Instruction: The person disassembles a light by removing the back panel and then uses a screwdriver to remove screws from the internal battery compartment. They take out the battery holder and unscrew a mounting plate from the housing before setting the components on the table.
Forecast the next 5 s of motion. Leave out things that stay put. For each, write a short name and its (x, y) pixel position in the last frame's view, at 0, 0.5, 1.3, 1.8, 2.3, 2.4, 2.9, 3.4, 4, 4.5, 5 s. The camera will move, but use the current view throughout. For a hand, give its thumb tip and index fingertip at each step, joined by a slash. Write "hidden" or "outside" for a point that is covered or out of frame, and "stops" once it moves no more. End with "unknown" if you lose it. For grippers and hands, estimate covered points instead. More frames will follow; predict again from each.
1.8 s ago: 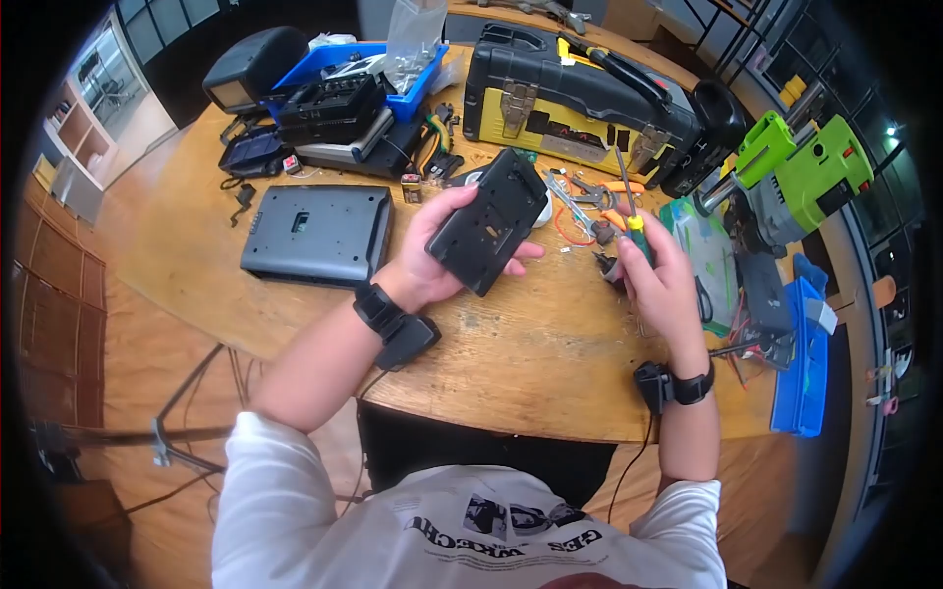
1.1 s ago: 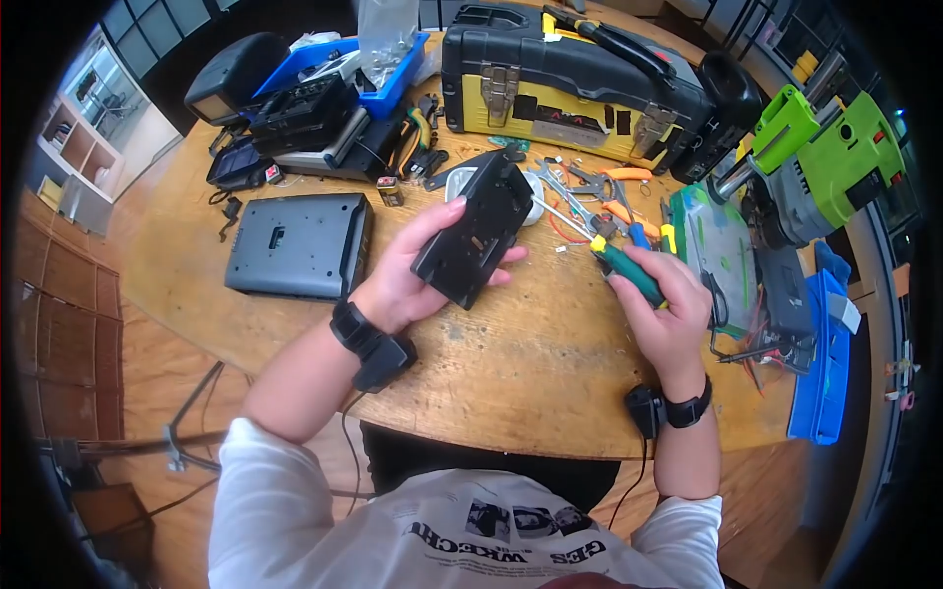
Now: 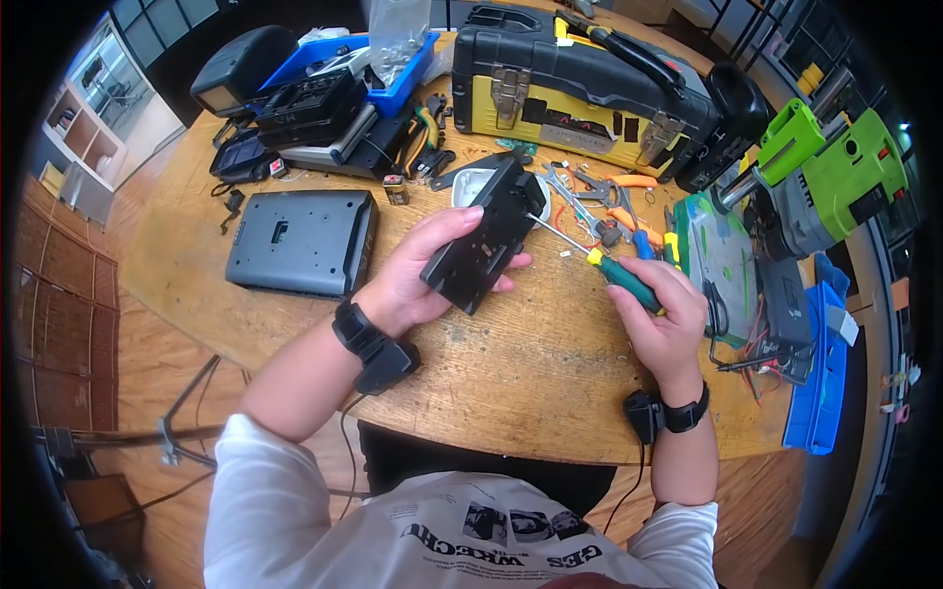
black plastic housing panel: (485, 234) (484, 235) (484, 236) (484, 235) (486, 234) (487, 236) (499, 234) (509, 248) (510, 252) (508, 248) (506, 243)
green and yellow screwdriver: (597, 258) (598, 257) (597, 258) (599, 258) (596, 254) (597, 255) (601, 245) (610, 248) (616, 249) (616, 245) (613, 242)
left hand: (468, 206)/(512, 210) (470, 209)/(511, 212) (471, 209)/(512, 213) (475, 211)/(510, 215) (475, 213)/(512, 214) (478, 215)/(512, 215) (500, 258)/(499, 182) (515, 316)/(482, 171) (516, 322)/(477, 171) (516, 322)/(476, 168) (515, 310)/(505, 206)
right hand: (616, 287)/(625, 261) (617, 287)/(625, 261) (621, 287)/(627, 259) (620, 286)/(628, 261) (617, 286)/(622, 259) (619, 285)/(623, 257) (634, 268)/(639, 249) (653, 255)/(644, 244) (664, 251)/(641, 244) (661, 256)/(640, 250) (664, 256)/(649, 247)

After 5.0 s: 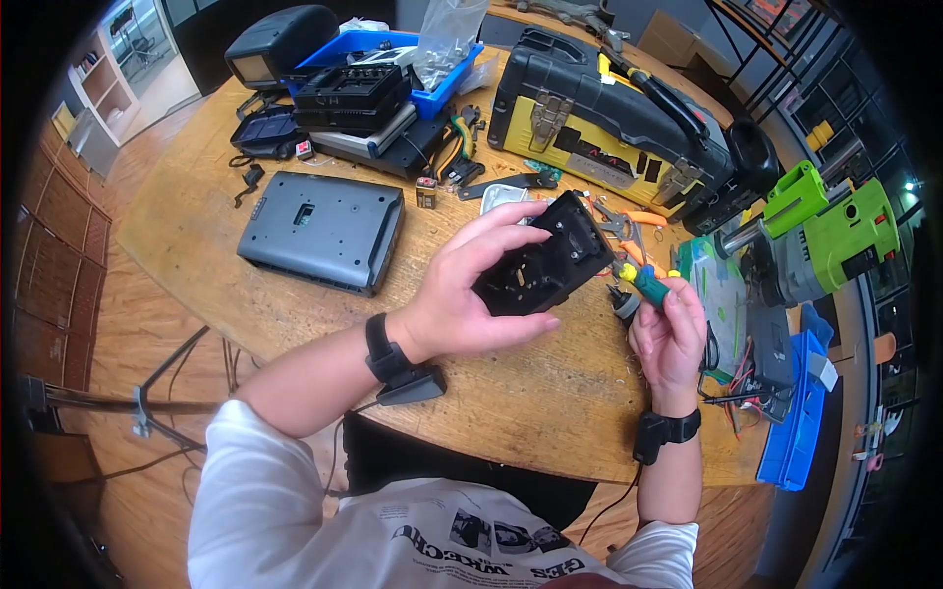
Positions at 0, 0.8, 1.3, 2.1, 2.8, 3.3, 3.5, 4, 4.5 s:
black plastic housing panel: (545, 261) (540, 260) (520, 280) (536, 317) (531, 308) (530, 307) (513, 298) (477, 287) (477, 287)
green and yellow screwdriver: (629, 272) (623, 277) (611, 280) (620, 289) (627, 280) (632, 279) (635, 280) (614, 289) (606, 287)
left hand: (542, 324)/(550, 227) (544, 325)/(545, 224) (516, 253)/(542, 228) (540, 271)/(567, 248) (536, 265)/(559, 230) (533, 264)/(558, 229) (517, 247)/(552, 221) (506, 222)/(558, 225) (493, 213)/(563, 221)
right hand: (674, 291)/(661, 281) (663, 293)/(650, 291) (654, 290)/(642, 291) (651, 293)/(640, 285) (671, 290)/(658, 283) (676, 291)/(664, 283) (679, 293)/(667, 284) (656, 308)/(654, 292) (642, 313)/(641, 293)

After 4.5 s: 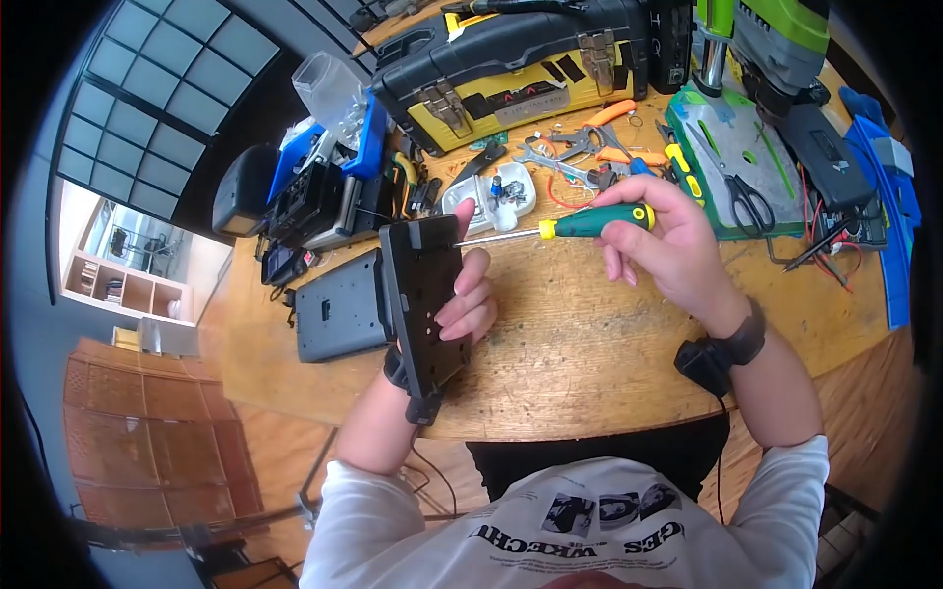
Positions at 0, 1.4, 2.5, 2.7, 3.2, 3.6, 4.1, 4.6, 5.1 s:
right hand: (607, 229)/(596, 207) (599, 249)/(586, 215) (599, 244)/(588, 230) (606, 233)/(593, 221) (600, 245)/(586, 228) (599, 247)/(585, 231) (601, 233)/(587, 226) (600, 235)/(586, 228) (597, 244)/(585, 220)

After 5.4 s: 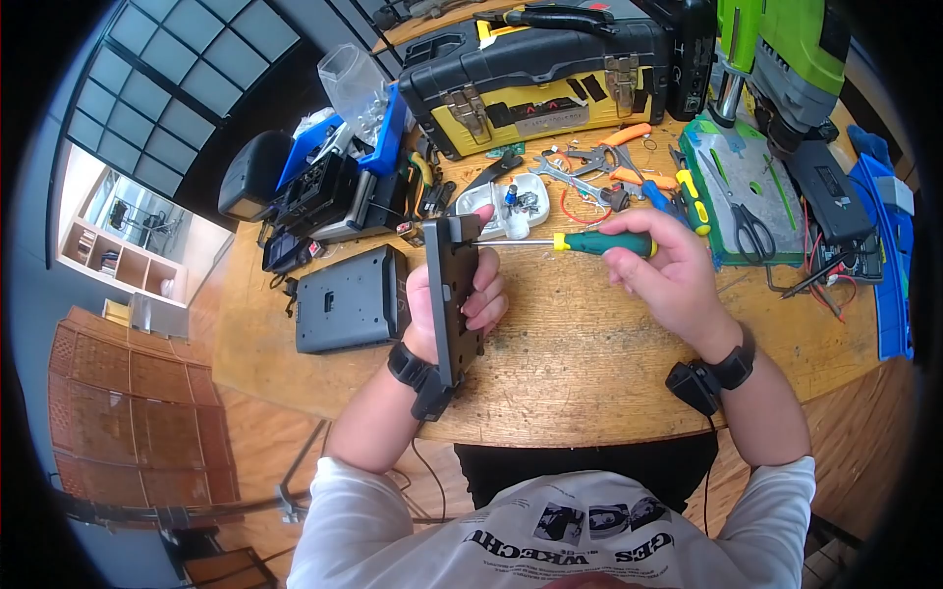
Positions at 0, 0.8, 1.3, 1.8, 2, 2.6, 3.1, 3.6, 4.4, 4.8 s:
black plastic housing panel: (451, 297) (462, 294) (462, 293) (462, 295) (459, 292) (458, 292) (458, 292) (452, 295) (510, 294) (507, 295)
green and yellow screwdriver: (561, 241) (566, 246) (567, 244) (567, 245) (562, 247) (563, 246) (563, 247) (559, 250) (608, 208) (609, 209)
left hand: (435, 234)/(487, 206) (456, 240)/(498, 213) stops
right hand: (609, 257)/(601, 231) (610, 258)/(601, 233) (613, 259)/(606, 230) (614, 254)/(611, 233) (612, 261)/(609, 242) (611, 253)/(607, 236) (610, 258)/(611, 255) (603, 256)/(604, 249) (652, 199)/(648, 201) (653, 198)/(650, 200)

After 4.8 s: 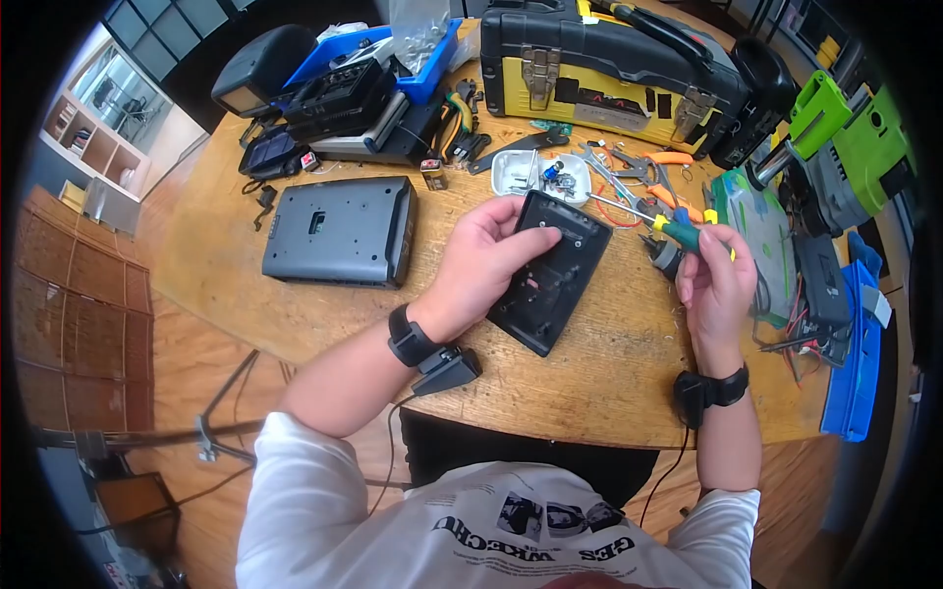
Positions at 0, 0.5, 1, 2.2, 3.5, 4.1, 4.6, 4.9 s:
black plastic housing panel: (548, 272) (546, 276) (547, 276) (523, 252) (542, 240) (543, 240) (543, 237) (536, 234)
green and yellow screwdriver: (660, 222) (655, 226) (653, 227) (651, 228) (642, 230) stops
left hand: (550, 227)/(557, 215) (569, 249)/(560, 220) (567, 245)/(564, 217) (518, 196)/(577, 219) (531, 192)/(566, 196) (533, 194)/(567, 198) (536, 198)/(566, 200) (531, 207)/(555, 203)
right hand: (706, 230)/(698, 229) (700, 232)/(694, 231) (698, 234)/(693, 231) (693, 246)/(690, 231) (677, 259)/(683, 236) stops

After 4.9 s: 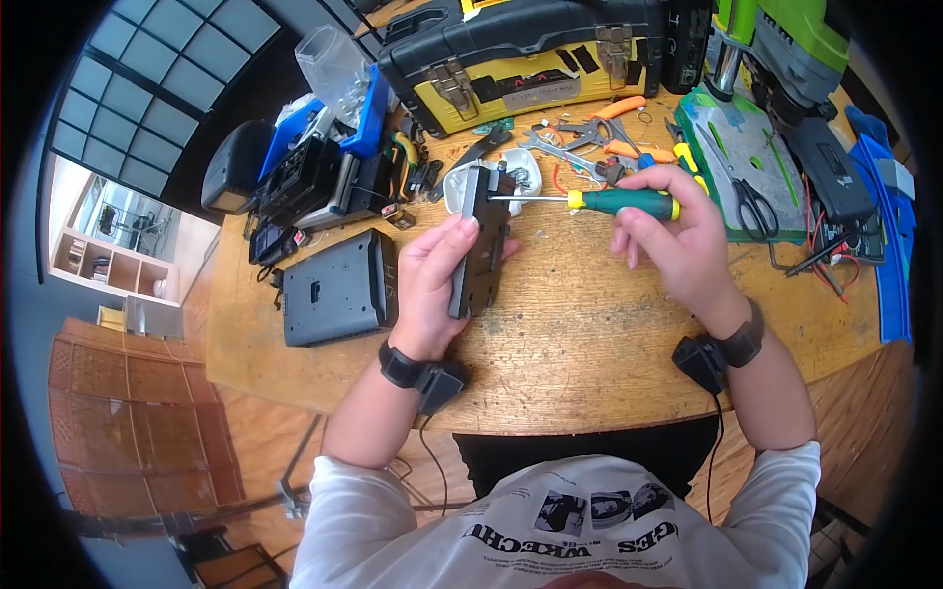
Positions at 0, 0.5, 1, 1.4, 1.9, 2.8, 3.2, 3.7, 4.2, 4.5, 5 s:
left hand: (462, 222)/(493, 207) (481, 240)/(474, 198) (488, 244)/(472, 195) (489, 240)/(476, 192) (483, 238)/(484, 202) (438, 218)/(488, 195) stops
right hand: (624, 217)/(618, 190) (626, 206)/(620, 177) (629, 199)/(616, 182) (633, 189)/(620, 187) (625, 206)/(619, 192) (628, 214)/(623, 182) (627, 216)/(621, 186) stops

